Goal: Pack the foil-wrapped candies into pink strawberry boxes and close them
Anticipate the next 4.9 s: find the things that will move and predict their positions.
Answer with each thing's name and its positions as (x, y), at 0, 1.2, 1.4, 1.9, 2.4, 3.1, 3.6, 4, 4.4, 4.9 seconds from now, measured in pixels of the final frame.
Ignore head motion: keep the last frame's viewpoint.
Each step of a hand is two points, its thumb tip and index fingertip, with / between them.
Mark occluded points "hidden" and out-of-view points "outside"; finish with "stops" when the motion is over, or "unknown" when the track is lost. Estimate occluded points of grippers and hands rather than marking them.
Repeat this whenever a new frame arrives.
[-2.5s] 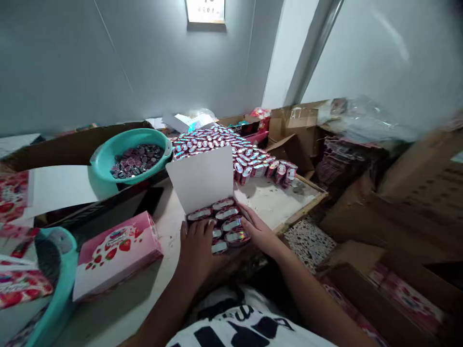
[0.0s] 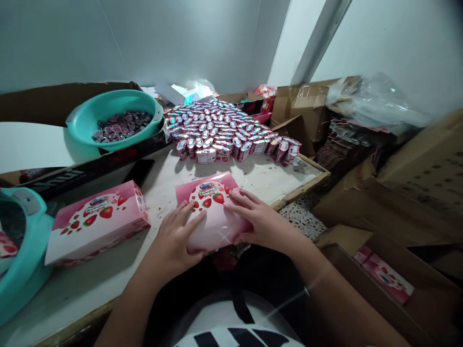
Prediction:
pink strawberry box: (211, 212) (214, 203) stops
left hand: (202, 248)/(207, 212) (192, 219)/(182, 208) (192, 222)/(181, 209) (188, 218)/(178, 204) (189, 221)/(182, 204) (191, 226)/(187, 213) (198, 229)/(188, 212) stops
right hand: (238, 239)/(223, 206) (238, 205)/(241, 202) (236, 206)/(240, 204) (244, 203)/(242, 201) (247, 205)/(245, 204) (246, 211)/(244, 208) stops

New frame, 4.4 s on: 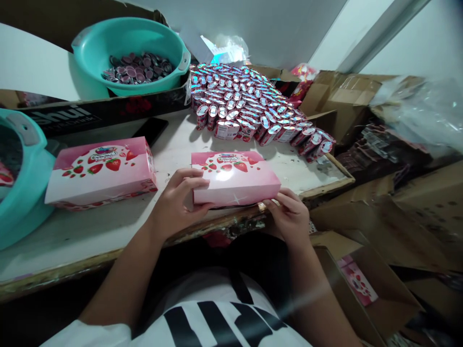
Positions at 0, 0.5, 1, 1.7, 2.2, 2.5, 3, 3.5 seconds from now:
left hand: (210, 202)/(207, 184) (209, 201)/(206, 183) (208, 202)/(206, 185) (213, 204)/(209, 189) (209, 205)/(204, 196) (208, 205)/(204, 196) (215, 203)/(216, 192) (215, 209)/(216, 195)
right hand: (265, 199)/(262, 195) (266, 198)/(263, 196) (268, 199)/(261, 198) (257, 200)/(261, 187) (218, 203)/(219, 189) (247, 202)/(249, 186) (254, 201)/(257, 189) (250, 205)/(254, 190)

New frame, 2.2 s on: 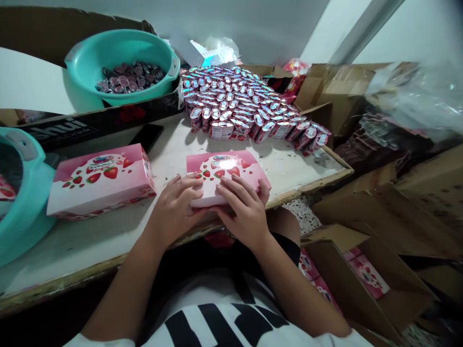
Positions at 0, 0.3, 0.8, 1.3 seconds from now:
left hand: (207, 206)/(201, 198) (206, 206)/(200, 198) (213, 204)/(212, 193) (213, 210)/(213, 195)
right hand: (215, 204)/(215, 189) (245, 200)/(245, 184) (251, 199)/(253, 187) (248, 204)/(251, 189)

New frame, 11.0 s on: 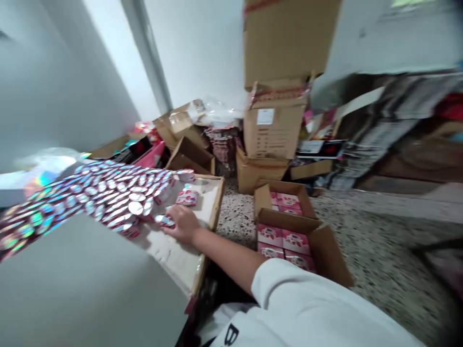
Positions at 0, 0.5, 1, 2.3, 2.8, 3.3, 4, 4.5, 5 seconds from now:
bunch of foil-wrapped candies: (166, 222) (162, 223) (163, 246) (165, 245) (165, 245) (166, 245) (121, 298) (122, 293) (131, 287)
bunch of foil-wrapped candies: hidden hidden outside hidden hidden outside (85, 337) (102, 312) (108, 311)
right hand: (161, 230)/(166, 219) (161, 232)/(157, 216) (166, 252)/(151, 238) unknown

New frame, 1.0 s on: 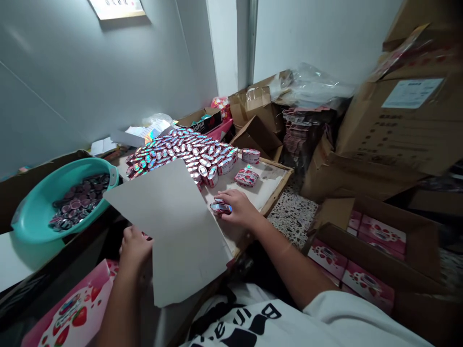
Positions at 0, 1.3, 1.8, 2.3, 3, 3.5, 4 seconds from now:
bunch of foil-wrapped candies: (221, 207) (223, 208) (223, 208) (222, 208) (189, 227) (188, 224) (193, 224)
bunch of foil-wrapped candies: (146, 237) hidden hidden (150, 258) (169, 237) (176, 229) (178, 231)

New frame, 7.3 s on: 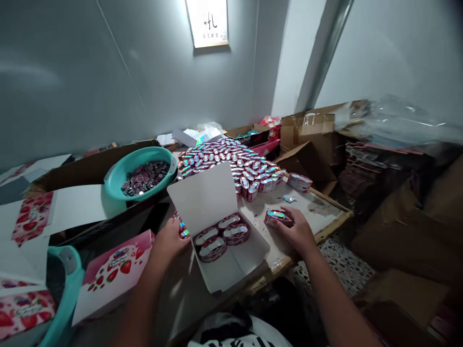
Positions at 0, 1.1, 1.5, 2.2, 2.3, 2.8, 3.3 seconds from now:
bunch of foil-wrapped candies: (182, 228) (180, 248) (179, 247) (185, 256) stops
bunch of foil-wrapped candies: (279, 218) (252, 197) (254, 205) (258, 214) (258, 213) (267, 230) (272, 233)
left hand: (186, 237)/(184, 231) (183, 256)/(176, 234) (183, 256)/(176, 236) (182, 263)/(181, 239) (183, 264)/(182, 240) (183, 261)/(181, 239) (186, 259)/(183, 239)
right hand: (275, 218)/(279, 208) (254, 208)/(244, 185) (257, 215)/(252, 194) (261, 228)/(253, 214) (263, 229)/(254, 215) (274, 253)/(265, 235) (267, 223)/(262, 214)

